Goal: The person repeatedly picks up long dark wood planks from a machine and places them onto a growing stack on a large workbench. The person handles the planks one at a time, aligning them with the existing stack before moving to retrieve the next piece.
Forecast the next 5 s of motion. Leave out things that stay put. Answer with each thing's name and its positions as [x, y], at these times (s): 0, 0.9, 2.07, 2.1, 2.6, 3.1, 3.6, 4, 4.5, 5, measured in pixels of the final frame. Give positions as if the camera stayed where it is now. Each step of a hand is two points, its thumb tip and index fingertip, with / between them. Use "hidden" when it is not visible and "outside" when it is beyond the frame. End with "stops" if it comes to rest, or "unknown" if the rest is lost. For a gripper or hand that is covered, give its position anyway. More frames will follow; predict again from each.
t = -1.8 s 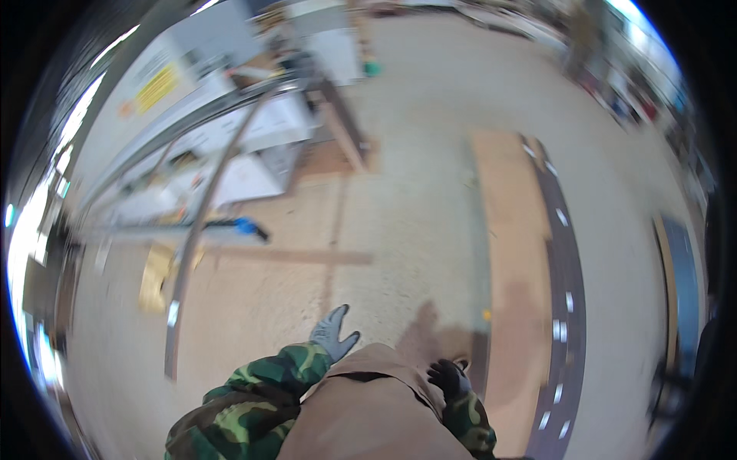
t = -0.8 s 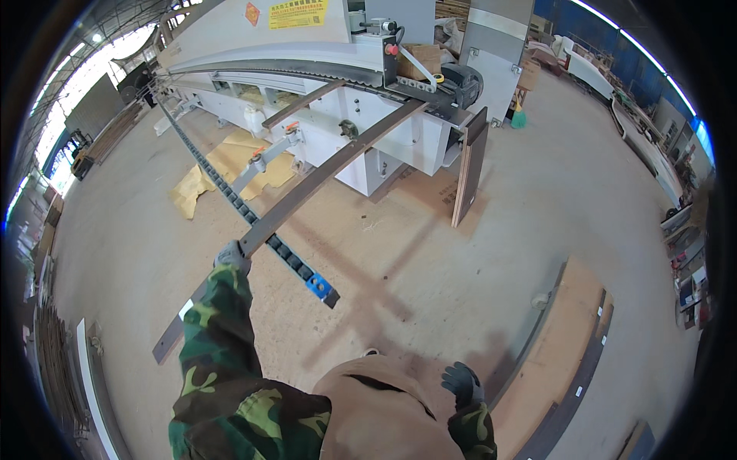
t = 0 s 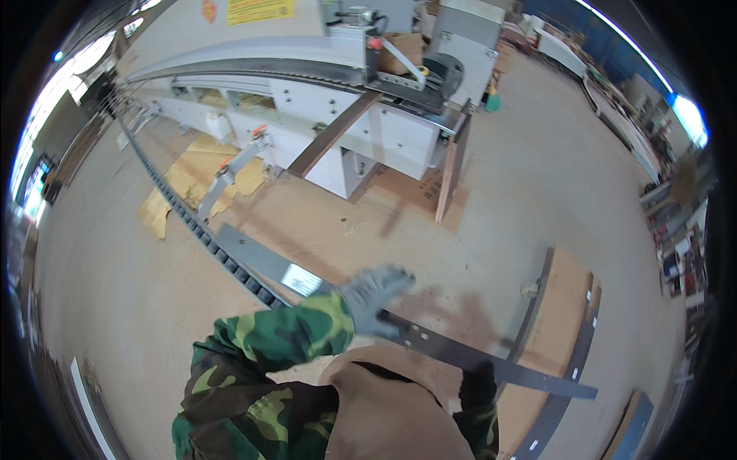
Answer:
long dark wood plank: [415, 336] [505, 432] [546, 381] [548, 381] [546, 386] [538, 393] [565, 382] stops
short dark wood plank: [332, 133] [446, 175] [585, 321] [586, 322] [581, 322] [575, 327] [572, 338] [591, 319] [585, 288] [599, 278]
left hand: [395, 318]/[403, 267] [413, 209]/[396, 199] [580, 296]/[581, 288] [582, 296]/[583, 288] [592, 305]/[594, 298] [591, 307]/[592, 298] [587, 308]/[585, 304] [586, 286]/[587, 284] [581, 276]/[585, 276] [600, 271]/[606, 277]
right hand: [494, 363]/[481, 360] outside/[499, 456] [546, 387]/[544, 384] [546, 387]/[545, 384] [543, 394]/[539, 390] [533, 404]/[530, 400] [563, 379]/[557, 371] [587, 343]/[582, 339] [586, 306]/[580, 305] [564, 334]/[561, 336]

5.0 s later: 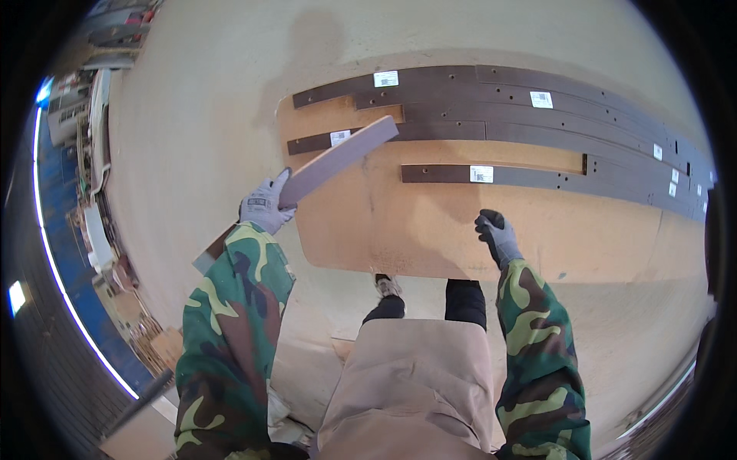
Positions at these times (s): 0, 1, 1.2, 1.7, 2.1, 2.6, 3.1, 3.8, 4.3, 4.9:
short dark wood plank: [302, 182] [333, 128] [329, 126] [312, 136] stops
left hand: [293, 208]/[286, 170] [318, 143]/[324, 118] [329, 171]/[326, 143] [352, 357]/[339, 340] [390, 382]/[378, 368] [401, 423]/[392, 418] [411, 450]/[404, 449] [422, 442]/[418, 438] [419, 451]/[417, 452] outside
right hand: [480, 216]/[480, 211] [399, 148]/[407, 120] [406, 156]/[415, 129] [488, 314]/[494, 295] [516, 338]/[518, 325] [475, 372]/[477, 357] [443, 356]/[445, 345] [447, 365]/[458, 351] [428, 342]/[434, 333] [390, 387]/[395, 377]

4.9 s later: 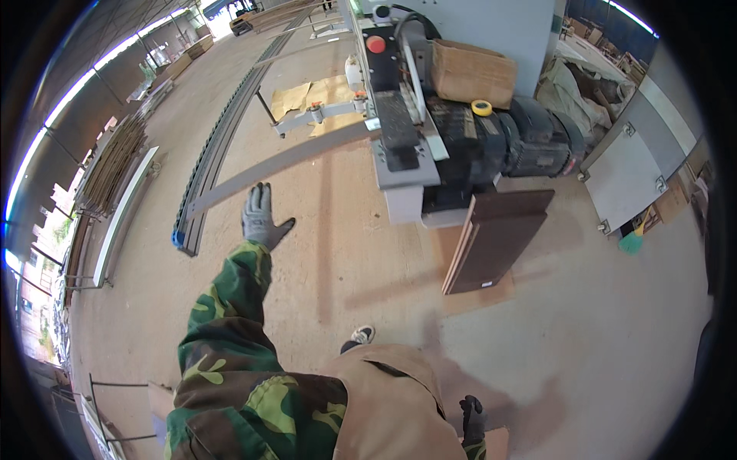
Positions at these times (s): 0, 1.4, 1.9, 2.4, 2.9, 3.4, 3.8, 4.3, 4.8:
dark wood plank with end label: [282, 161] [285, 345] [305, 307] [319, 379] [320, 426] [324, 441] [332, 447] outside outside
short labeled dark wood plank: hidden [245, 88] [245, 88] [343, 121] [437, 278] outside outside [401, 457] [401, 457]
left hand: [293, 222]/[267, 184] [306, 344]/[345, 314] [307, 135]/[302, 111] [315, 132]/[308, 124] [405, 226]/[420, 203] [451, 445]/[474, 456] [412, 456]/outside outside outside
right hand: [469, 401]/[465, 400] [333, 389]/[347, 387] [340, 380]/[353, 371] [316, 415]/[324, 405] [299, 438]/[309, 430] [298, 451]/[308, 445] [315, 457]/[324, 451] outside outside

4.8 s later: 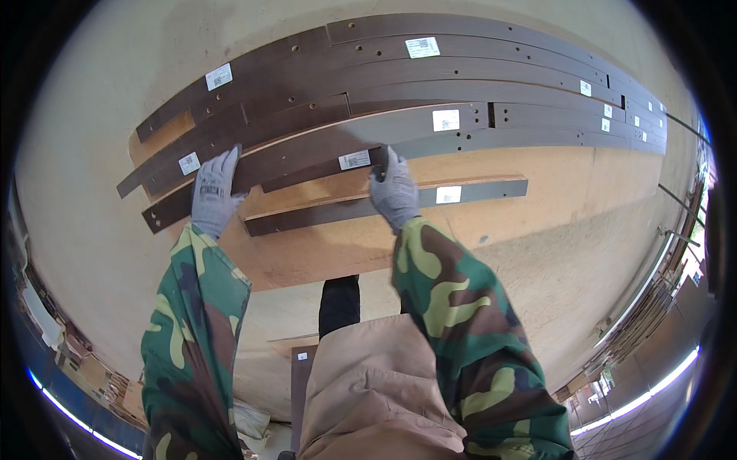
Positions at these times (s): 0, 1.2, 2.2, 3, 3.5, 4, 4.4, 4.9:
dark wood plank with end label: [311, 149] [354, 89] stops
short labeled dark wood plank: [368, 206] [393, 204] [400, 152] stops
labeled dark wood plank: outside outside outside outside [620, 411] [658, 210] [659, 148] [632, 124]
left hand: [244, 195]/[236, 149] [325, 326]/[303, 312] [432, 452]/outside [495, 434]/[489, 440] [546, 379]/[535, 390] [573, 263]/[567, 225] [607, 162]/[606, 135] [596, 170]/[587, 141]
right hand: [371, 170]/[376, 154] [426, 221]/[432, 180] [473, 363]/[463, 358] [501, 389]/[487, 387] [598, 304]/[585, 302] [617, 178]/[609, 172] [633, 143]/[629, 138] [617, 129]/[613, 126]

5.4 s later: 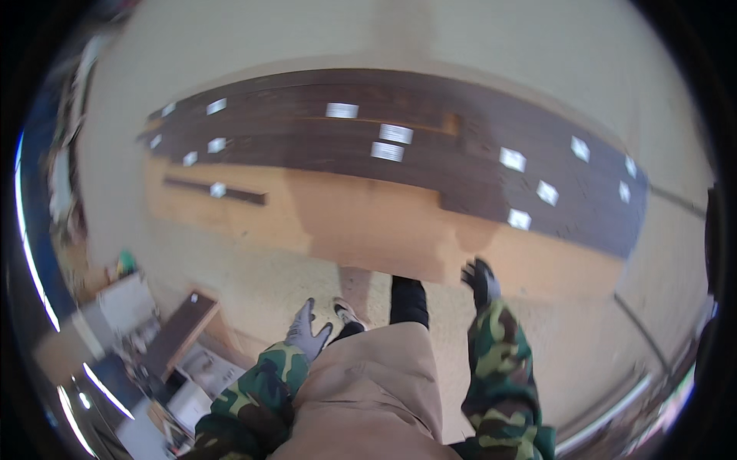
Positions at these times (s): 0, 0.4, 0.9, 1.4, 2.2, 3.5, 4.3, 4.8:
short labeled dark wood plank: [213, 190] [213, 190] [213, 190] [213, 190] [213, 190] [218, 204] [239, 226] [283, 273]
long dark wood plank: outside outside outside outside [160, 304] [236, 168] [287, 154] [287, 154]
left hand: [329, 329]/[309, 302] [262, 401]/[240, 400] outside outside [192, 309]/[180, 290] [247, 184]/[241, 161] [218, 238]/[230, 202] [234, 269]/[234, 247]
right hand: [479, 262]/[476, 257] [403, 323]/[397, 320] [303, 372]/[305, 361] [272, 407]/[273, 395] [276, 271]/[274, 265] [275, 228]/[271, 208] [295, 267]/[296, 241] [344, 283]/[382, 277]

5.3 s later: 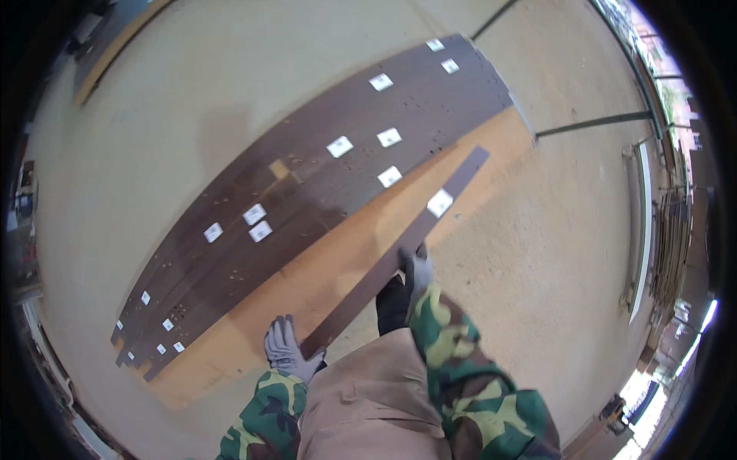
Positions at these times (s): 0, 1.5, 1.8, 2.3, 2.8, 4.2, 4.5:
short labeled dark wood plank: [391, 260] [453, 139] stops
labeled dark wood plank: hidden hidden outside outside outside outside [240, 381]
plain dark wood plank: hidden hidden outside outside outside outside [155, 404]
left hand: [321, 350]/[288, 318] [359, 446]/[329, 453] outside outside outside outside outside
right hand: [403, 247]/[408, 235] [442, 312]/[434, 311] [416, 403]/[410, 391] [387, 458]/[377, 451] outside [259, 452]/[256, 446] [254, 347]/[253, 346]

